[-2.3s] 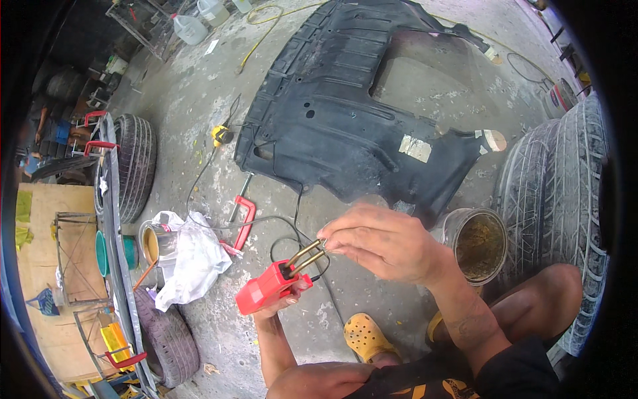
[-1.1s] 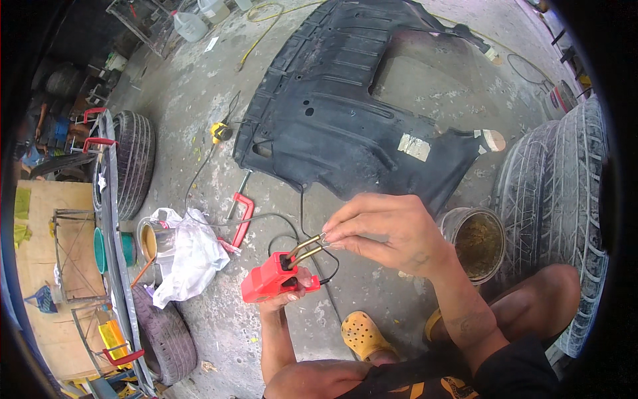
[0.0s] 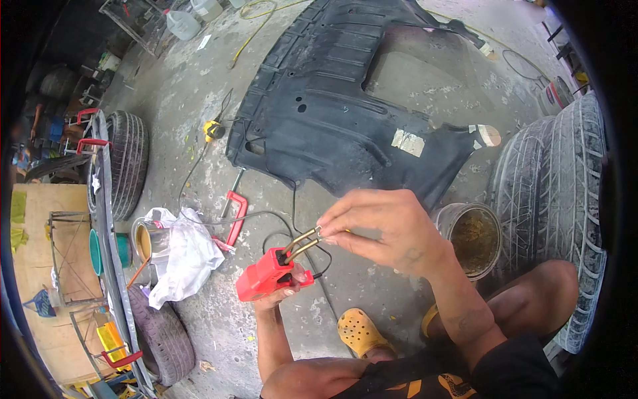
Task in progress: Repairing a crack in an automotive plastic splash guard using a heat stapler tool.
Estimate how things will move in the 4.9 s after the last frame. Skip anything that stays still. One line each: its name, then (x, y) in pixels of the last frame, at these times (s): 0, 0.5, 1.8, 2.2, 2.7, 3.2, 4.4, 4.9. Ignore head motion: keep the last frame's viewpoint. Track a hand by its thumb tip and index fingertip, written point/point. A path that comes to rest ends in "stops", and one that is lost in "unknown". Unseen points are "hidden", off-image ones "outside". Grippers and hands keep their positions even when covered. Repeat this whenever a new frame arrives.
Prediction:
red heat stapler gun: (266, 276) (262, 269) (329, 138) (340, 128) (349, 127) (351, 126) (354, 121) (356, 121)
small wavy metal staple: (319, 233) (312, 212) (396, 127) (404, 132) (406, 137) (406, 135) stops
left hand: (290, 294)/(293, 271) (294, 288)/(288, 261) (315, 148)/(319, 133) (323, 134)/(332, 122) (333, 136)/(344, 120) (334, 131)/(344, 122) (338, 124)/(347, 117) (341, 124)/(350, 118)
right hand: (336, 240)/(330, 229) (347, 177)/(349, 163) (407, 100)/(412, 118) (402, 101)/(406, 122) (400, 108)/(409, 119) (402, 107)/(410, 120) (407, 114)/(411, 123) (411, 118)/(411, 128)

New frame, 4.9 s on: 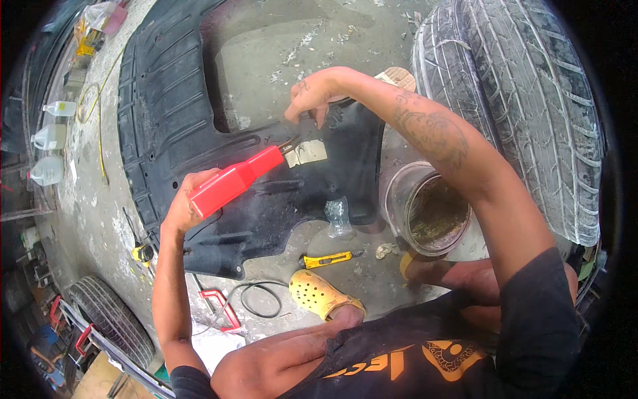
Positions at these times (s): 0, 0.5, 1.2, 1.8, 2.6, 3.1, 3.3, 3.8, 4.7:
red heat stapler gun: (236, 181) (237, 182) (236, 181) (236, 186) (269, 227) (291, 219) (299, 218) (305, 213) (304, 213)
black plastic splash guard: (209, 162) (209, 162) (209, 162) (211, 164) (206, 183) (210, 179) (206, 182) stops
small wavy metal staple: (299, 141) (299, 141) (297, 140) (296, 142) (291, 151) (299, 143) (303, 142) stops
left hand: (225, 199)/(229, 182) (226, 201)/(228, 181) (226, 202)/(225, 183) (227, 209)/(225, 189) (280, 259)/(274, 245) (308, 240)/(303, 231) (313, 241)/(309, 233) (319, 233)/(315, 223) (321, 227)/(315, 219)
right hand: (289, 123)/(297, 125) (292, 125)/(300, 125) (294, 124)/(301, 125) (319, 137)/(312, 135) (320, 133)/(317, 129) stops

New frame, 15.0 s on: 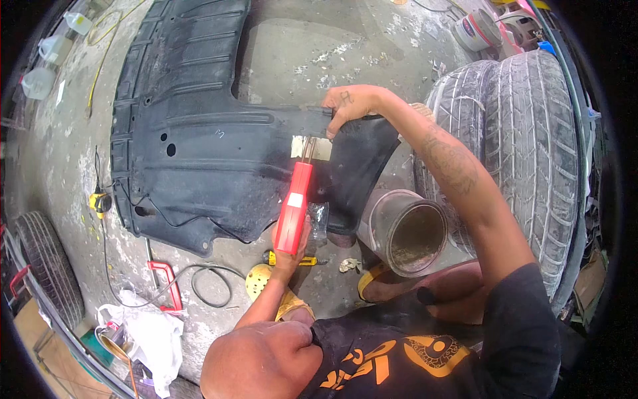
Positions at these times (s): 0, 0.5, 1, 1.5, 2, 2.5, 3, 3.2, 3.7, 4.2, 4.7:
red heat stapler gun: (294, 205) (292, 206) (291, 207) (293, 206) (293, 207) (293, 206) (296, 220) (286, 230) (274, 232) (227, 237) (125, 271)
left hand: (305, 226)/(303, 214) (304, 225)/(301, 215) (305, 223)/(302, 215) (305, 225)/(303, 214) (303, 227)/(302, 217) (304, 224)/(302, 214) (311, 226)/(304, 218) (304, 237)/(298, 228) (294, 245)/(287, 234) (252, 257)/(247, 242) (158, 274)/(155, 255)
right hand: (330, 136)/(329, 131) (329, 136)/(323, 132) (331, 136)/(324, 131) (331, 137)/(323, 132) (331, 136)/(325, 132) (331, 137)/(323, 132) (329, 136)/(326, 130) (330, 136)/(326, 130) (332, 134)/(329, 129) (311, 103)/(313, 86) (290, 276)/(299, 263)

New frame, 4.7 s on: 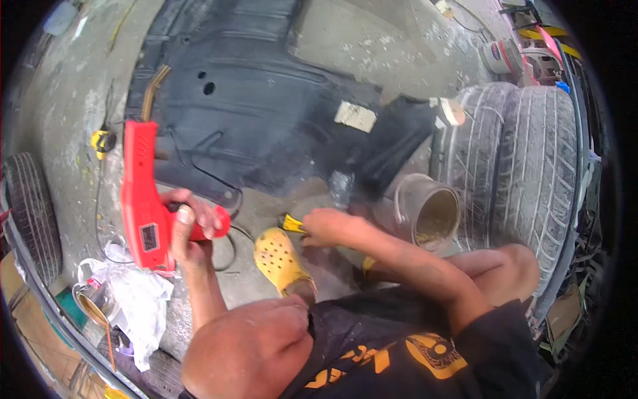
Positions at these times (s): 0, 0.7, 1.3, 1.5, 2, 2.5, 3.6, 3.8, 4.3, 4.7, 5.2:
red heat stapler gun: (145, 199) (141, 181) (150, 188) (164, 180) (175, 175) (180, 174) (183, 173) (184, 173) (202, 169) (191, 152) (195, 154)
small wavy metal staple: (270, 82) (270, 82) (270, 82) (270, 82) hidden hidden (294, 64) (295, 61) (300, 55) (252, 134) (243, 177)
left hand: (186, 208)/(186, 185) (174, 190)/(173, 173) (187, 195)/(185, 180) (201, 191)/(197, 176) (209, 189)/(207, 176) (211, 188)/(212, 175) (216, 191)/(214, 178) (215, 191)/(216, 178) (233, 191)/(230, 179) (242, 166)/(225, 152) (243, 171)/(225, 158)
right hand: (308, 241)/(317, 230) (287, 93)/(293, 84) (283, 79)/(282, 75) (301, 69)/(296, 63) (296, 87)/(293, 80) (291, 84)/(285, 80) (303, 68)/(298, 62) (301, 68)/(299, 62) (313, 57)/(302, 53) (271, 131)/(262, 124) (265, 174)/(256, 165)

